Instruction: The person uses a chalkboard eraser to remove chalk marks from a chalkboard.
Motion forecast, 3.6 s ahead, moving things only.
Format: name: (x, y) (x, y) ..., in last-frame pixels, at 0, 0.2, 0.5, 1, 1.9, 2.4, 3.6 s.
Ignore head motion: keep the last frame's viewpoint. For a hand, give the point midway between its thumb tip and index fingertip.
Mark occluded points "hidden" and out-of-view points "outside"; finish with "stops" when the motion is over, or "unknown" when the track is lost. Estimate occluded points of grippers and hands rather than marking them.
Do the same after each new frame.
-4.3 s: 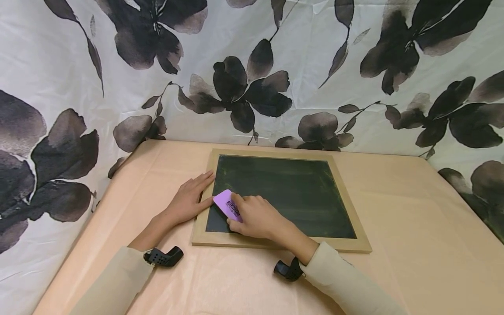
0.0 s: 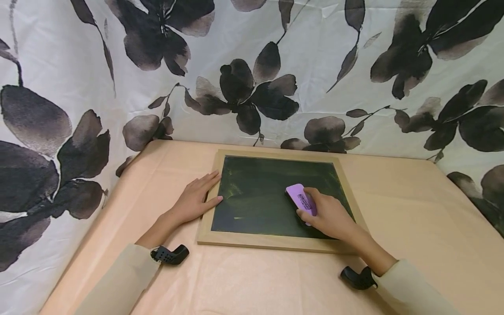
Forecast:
purple chalkboard eraser: (302, 200) (288, 200) (273, 200) (248, 209) (242, 214) (244, 216) (348, 181)
right hand: (307, 201) (293, 200) (278, 201) (253, 209) (246, 216) (248, 217) (353, 180)

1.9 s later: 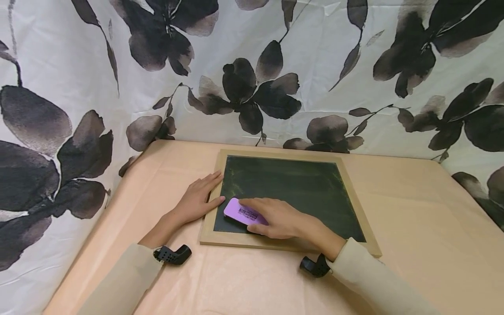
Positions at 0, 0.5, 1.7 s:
purple chalkboard eraser: (245, 214) (247, 215) (351, 180)
right hand: (249, 215) (251, 217) (357, 179)

